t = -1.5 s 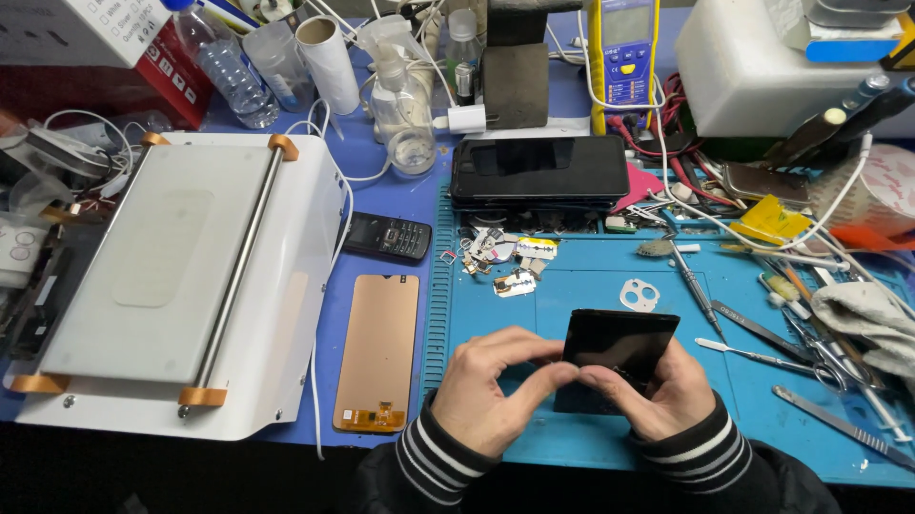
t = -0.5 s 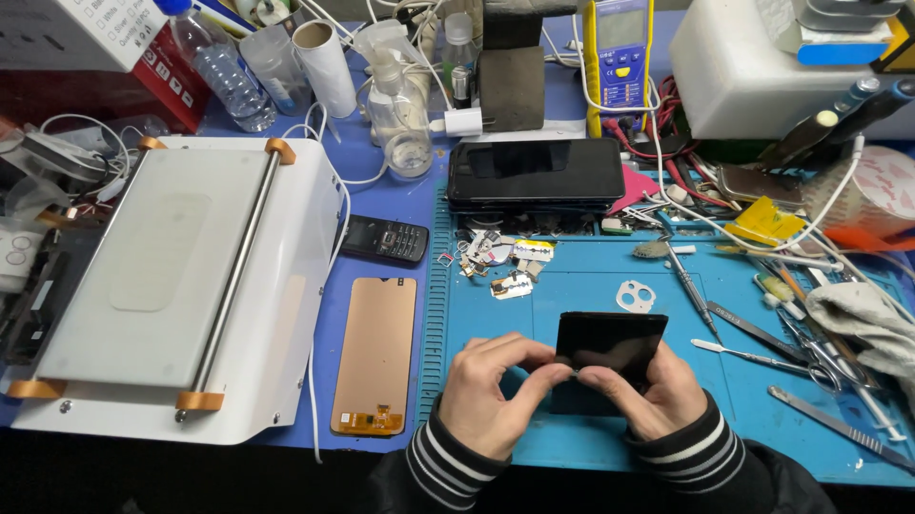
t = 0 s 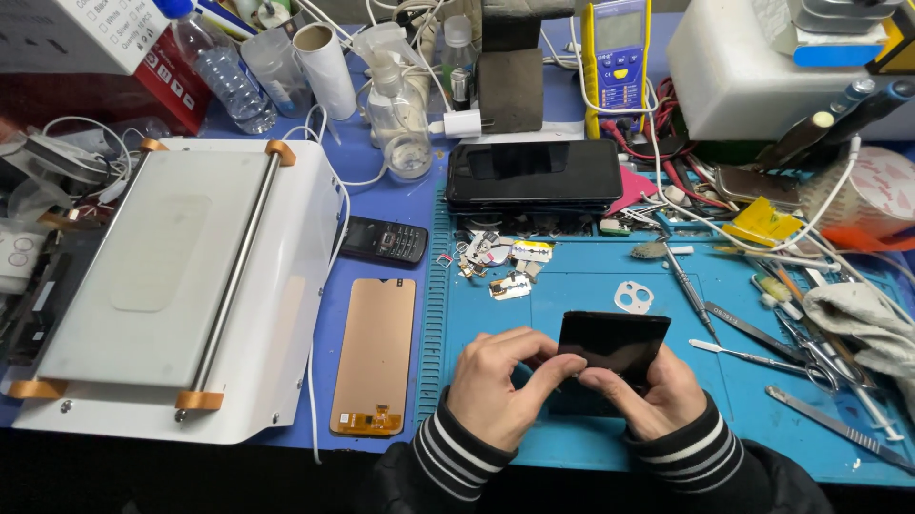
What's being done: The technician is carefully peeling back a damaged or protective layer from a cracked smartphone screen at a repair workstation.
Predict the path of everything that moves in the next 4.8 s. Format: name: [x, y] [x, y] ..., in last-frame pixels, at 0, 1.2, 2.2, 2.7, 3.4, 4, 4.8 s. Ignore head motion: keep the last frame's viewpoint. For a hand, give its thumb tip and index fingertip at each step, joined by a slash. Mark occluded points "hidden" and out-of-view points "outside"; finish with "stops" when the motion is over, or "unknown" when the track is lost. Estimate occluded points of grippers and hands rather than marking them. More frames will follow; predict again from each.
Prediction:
cracked black smartphone screen: [608, 361] [607, 343] [608, 342] [606, 343] [607, 344] [606, 365] [602, 352]
left hand: [575, 363]/[564, 370] [566, 376]/[566, 352] [553, 375]/[547, 363] [554, 375]/[546, 363] [552, 376]/[557, 355] [559, 393]/[551, 383] [554, 378]/[550, 371]
right hand: [592, 382]/[599, 350] [609, 367]/[625, 296] [575, 370]/[613, 300] [595, 357]/[623, 296] [606, 372]/[614, 361] [611, 387]/[616, 370] [610, 384]/[609, 352]

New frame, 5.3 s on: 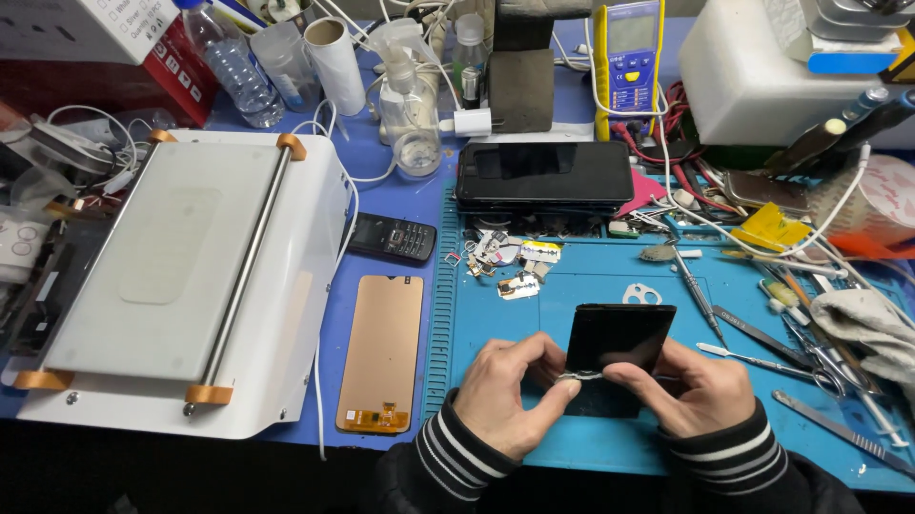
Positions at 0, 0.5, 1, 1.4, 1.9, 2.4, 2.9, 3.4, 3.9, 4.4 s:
left hand: [571, 387]/[563, 383] [570, 389]/[566, 383] [567, 388]/[562, 384] [575, 387]/[567, 377] [575, 377]/[569, 370] [579, 380]/[570, 372] [576, 381]/[571, 374] [574, 382]/[570, 371] stops
right hand: [619, 379]/[621, 356] [632, 412]/[636, 357] [634, 398]/[643, 353] [632, 389]/[629, 354] [648, 405]/[644, 369] [641, 390]/[647, 375] [633, 383]/[653, 388] [638, 383]/[661, 388] [659, 421]/[664, 367] [651, 380]/[676, 389]

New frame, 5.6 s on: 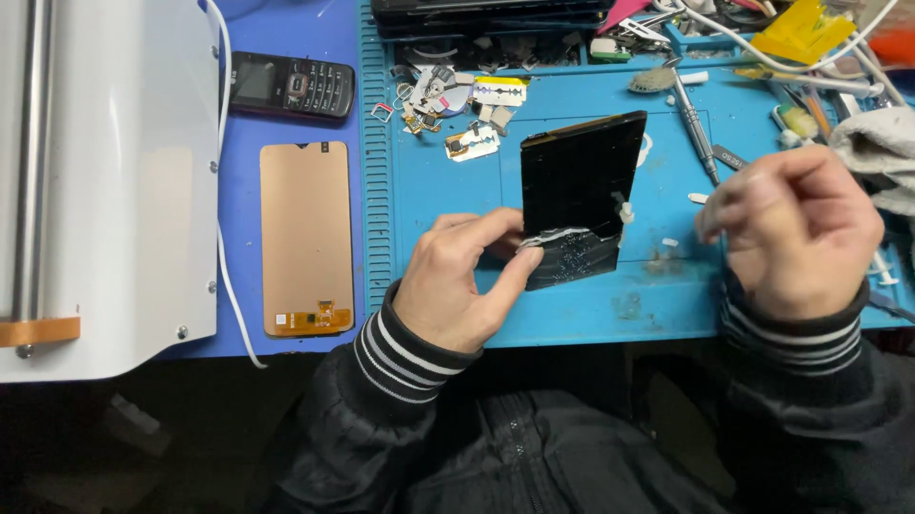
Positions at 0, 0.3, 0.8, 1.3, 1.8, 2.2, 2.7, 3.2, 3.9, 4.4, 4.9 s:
cracked black smartphone screen: [578, 200] [583, 203] [583, 216] [583, 231] [583, 229] [586, 229] [584, 230] [584, 216] [595, 225] [588, 214] [595, 218]
left hand: [532, 259]/[532, 232] [532, 262]/[530, 231] [533, 274]/[531, 244] [532, 282]/[532, 265] [534, 282]/[536, 262] [535, 284]/[538, 261] [535, 285]/[535, 261] [531, 267]/[535, 236] [526, 262]/[545, 231] [565, 246]/[549, 226] [578, 272]/[561, 235]
right hand: [751, 181]/[755, 179] [636, 218]/[644, 201] [657, 208]/[644, 178] [656, 219]/[656, 189] [648, 222]/[654, 195] [653, 220]/[674, 195] [655, 225]/[657, 195] [680, 221]/[669, 197] [600, 267]/[617, 219] [602, 255]/[608, 231] [579, 259]/[592, 222]

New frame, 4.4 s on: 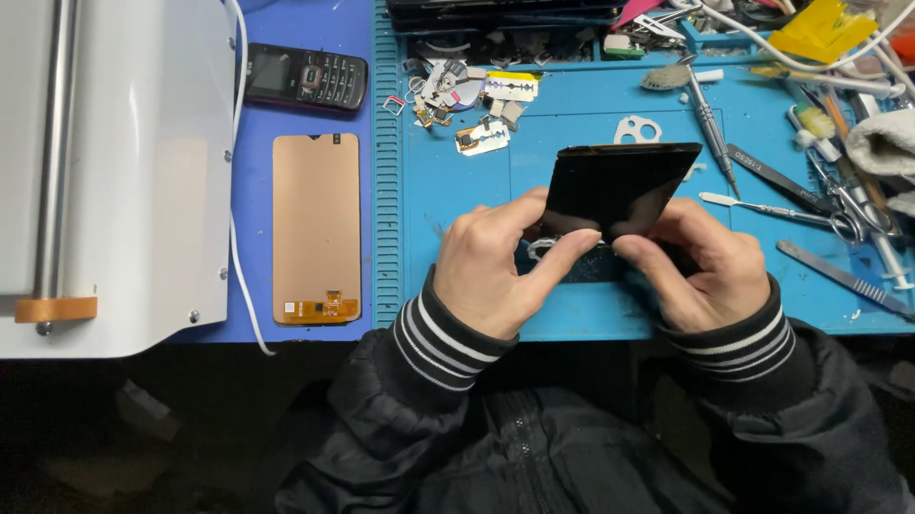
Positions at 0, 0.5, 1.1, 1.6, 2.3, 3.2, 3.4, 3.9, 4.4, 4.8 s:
cracked black smartphone screen: [612, 208] [620, 210] [618, 209] [613, 214] [612, 213] [611, 215] [613, 217] [609, 215] [611, 218] [611, 227]
left hand: [589, 238]/[573, 218] [602, 265]/[585, 228] [566, 264]/[561, 213] [581, 252]/[571, 216] [585, 252]/[572, 209] [575, 259]/[567, 221] [566, 273]/[564, 232] [572, 246]/[547, 247] [599, 231]/[560, 227] [540, 276]/[561, 212]
right hand: [622, 250]/[629, 226] [598, 254]/[613, 217] [599, 245]/[616, 207] [603, 285]/[612, 223] [598, 304]/[601, 230] [606, 276]/[609, 236] [598, 263]/[606, 245] [598, 270]/[606, 236] [597, 274]/[607, 236] [597, 277]/[607, 249]

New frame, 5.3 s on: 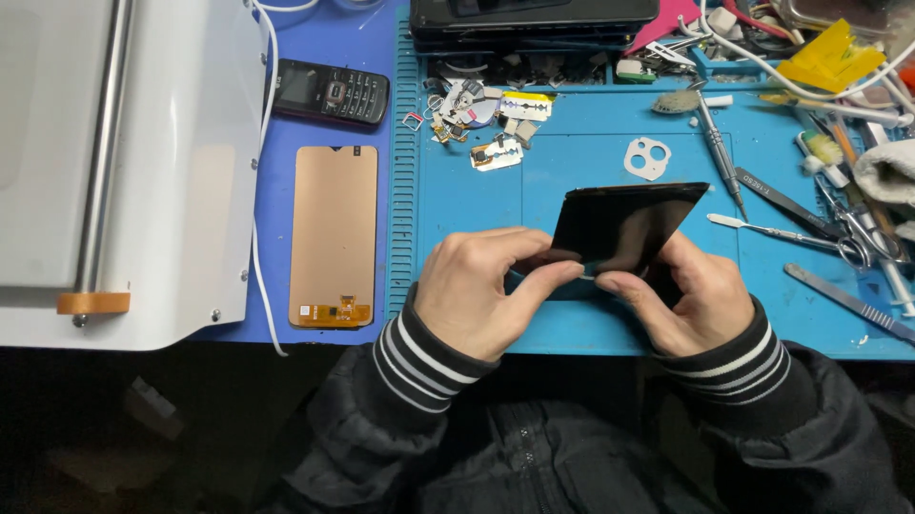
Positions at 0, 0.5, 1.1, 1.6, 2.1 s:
cracked black smartphone screen: [620, 238] [622, 231] [626, 229] [630, 216] [586, 277]
left hand: [566, 268]/[558, 264] [597, 252]/[537, 267] [582, 270]/[558, 215] [484, 271]/[479, 275] [512, 295]/[521, 279]
right hand: [608, 284]/[618, 259] [606, 282]/[618, 253] [609, 282]/[618, 254] [625, 272]/[634, 232] [685, 269]/[692, 261]

